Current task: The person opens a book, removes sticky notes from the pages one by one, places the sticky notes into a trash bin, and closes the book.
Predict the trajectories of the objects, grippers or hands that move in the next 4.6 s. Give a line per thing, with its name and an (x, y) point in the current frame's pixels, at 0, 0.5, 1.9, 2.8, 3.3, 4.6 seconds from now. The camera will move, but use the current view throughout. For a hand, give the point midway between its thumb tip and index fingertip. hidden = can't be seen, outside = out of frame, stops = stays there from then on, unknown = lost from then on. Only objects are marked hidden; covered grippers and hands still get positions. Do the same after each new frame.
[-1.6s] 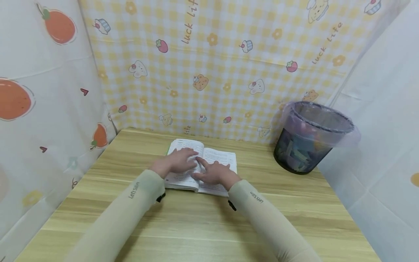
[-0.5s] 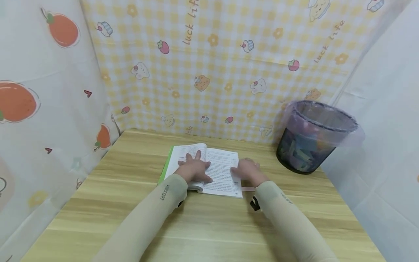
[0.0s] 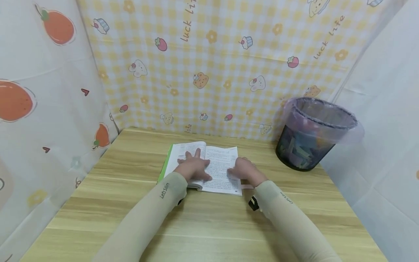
right hand: (230, 173) (231, 172) (227, 157) (210, 157) (200, 163) (202, 169)

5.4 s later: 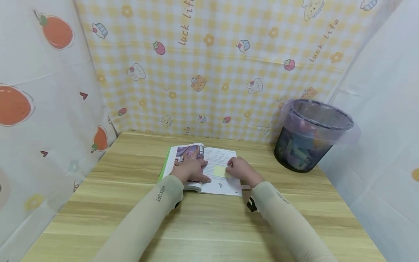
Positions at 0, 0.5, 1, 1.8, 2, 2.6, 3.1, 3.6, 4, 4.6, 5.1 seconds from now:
yellow square sticky note: (219, 171) (221, 171) (239, 150) (313, 110) (314, 116) hidden hidden hidden hidden hidden hidden
pink sticky note strip: (246, 187) (246, 187) (246, 187) (246, 187) (246, 187) (246, 187) (246, 187) (246, 187) (247, 185) (284, 145) (320, 107)
right hand: (226, 168) (227, 169) (245, 149) (324, 111) (327, 113) (292, 122) (253, 170) (251, 189) (252, 187) (268, 156) (327, 109)

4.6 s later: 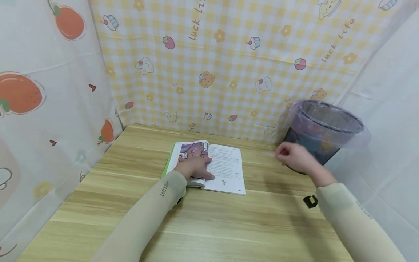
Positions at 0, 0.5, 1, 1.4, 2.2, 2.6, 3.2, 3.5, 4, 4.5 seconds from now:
white paperback book with green band: (205, 167) (205, 167) (203, 166) (186, 161) (183, 161) (183, 161) (184, 161) (184, 163) (194, 167) (211, 170)
pink sticky note strip: (291, 146) (331, 108) hidden hidden hidden hidden hidden hidden hidden hidden
left hand: (211, 168) (210, 168) (208, 166) (179, 153) (163, 136) (178, 138) (178, 154) (179, 160) (188, 164) (203, 169)
right hand: (275, 156) (338, 111) (334, 116) (316, 126) (281, 136) (261, 144) (247, 156) (248, 158) (247, 163) (240, 175)

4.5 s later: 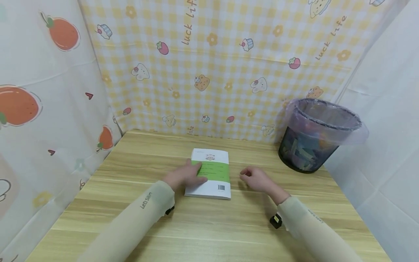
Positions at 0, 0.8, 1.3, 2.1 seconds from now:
white paperback book with green band: (209, 172) (218, 175) (234, 173) hidden
left hand: (201, 171) (211, 173) (213, 171) (206, 161)
right hand: (238, 176) (237, 182) (242, 167) unknown

